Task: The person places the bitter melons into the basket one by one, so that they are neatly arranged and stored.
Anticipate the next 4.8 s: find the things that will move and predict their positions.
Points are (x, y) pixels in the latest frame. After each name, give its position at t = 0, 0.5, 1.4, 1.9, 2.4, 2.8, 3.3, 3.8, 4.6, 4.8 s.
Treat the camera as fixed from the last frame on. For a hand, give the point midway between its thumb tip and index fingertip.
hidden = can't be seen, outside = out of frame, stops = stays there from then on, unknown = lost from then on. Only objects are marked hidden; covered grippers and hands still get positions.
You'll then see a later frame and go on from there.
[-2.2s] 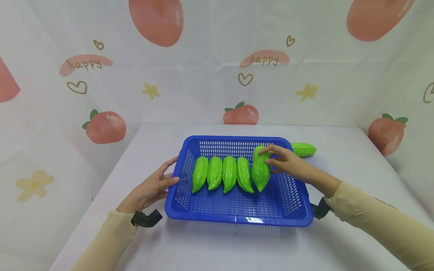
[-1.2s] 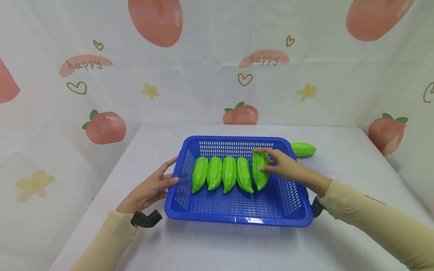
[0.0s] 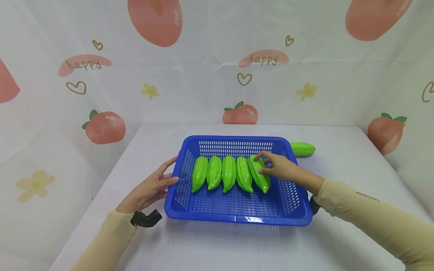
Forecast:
right hand: (255, 167) (255, 168) (256, 170) (255, 170) (255, 169) (255, 169) (256, 166) (256, 162) (265, 159) (274, 152)

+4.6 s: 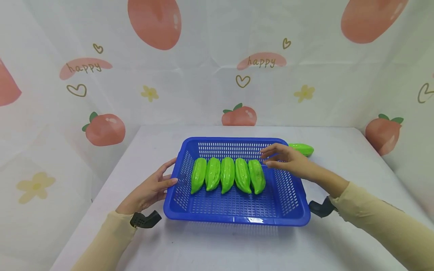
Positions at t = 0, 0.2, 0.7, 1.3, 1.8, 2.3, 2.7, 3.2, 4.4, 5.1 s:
green bitter melon: (300, 150) (300, 150) (300, 150) (300, 150) (300, 150) (298, 150) (298, 150) (298, 150) (306, 136) (310, 137)
right hand: (263, 160) (272, 153) (296, 135) (302, 137) (302, 137) (299, 144) (298, 148) (298, 150) (306, 140) (313, 134)

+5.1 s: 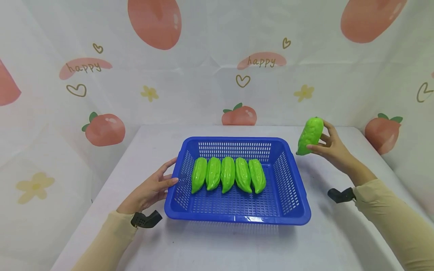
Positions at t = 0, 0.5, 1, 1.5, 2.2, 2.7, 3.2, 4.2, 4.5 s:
green bitter melon: (310, 136) (309, 140) (310, 137) (310, 134) (306, 135) (294, 140) (286, 148) (276, 164) (274, 166)
right hand: (313, 134) (314, 134) (316, 132) (318, 129) (317, 126) (305, 131) (292, 137) (275, 156) (272, 160)

